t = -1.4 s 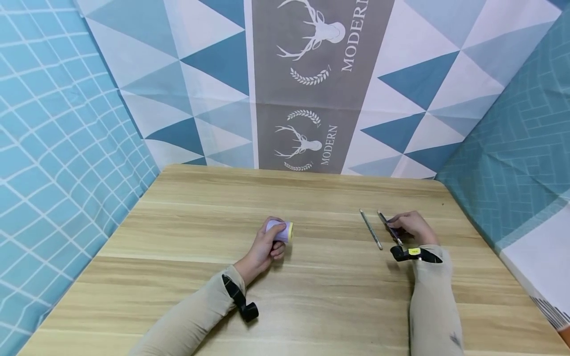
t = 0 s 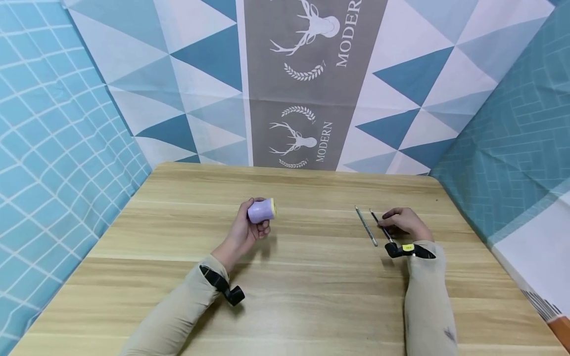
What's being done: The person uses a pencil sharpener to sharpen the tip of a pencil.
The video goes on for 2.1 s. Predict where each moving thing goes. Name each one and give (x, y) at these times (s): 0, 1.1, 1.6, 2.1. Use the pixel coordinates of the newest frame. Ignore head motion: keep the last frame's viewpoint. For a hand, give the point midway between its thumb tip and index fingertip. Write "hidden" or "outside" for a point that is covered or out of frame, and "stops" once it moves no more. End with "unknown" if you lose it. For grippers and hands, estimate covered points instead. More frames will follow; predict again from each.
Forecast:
purple and yellow pencil sharpener: (262, 211) (239, 196) (238, 207) (240, 210)
left hand: (253, 200) (232, 194) (232, 206) (233, 211)
right hand: (378, 222) (379, 211) (378, 206) (372, 204)

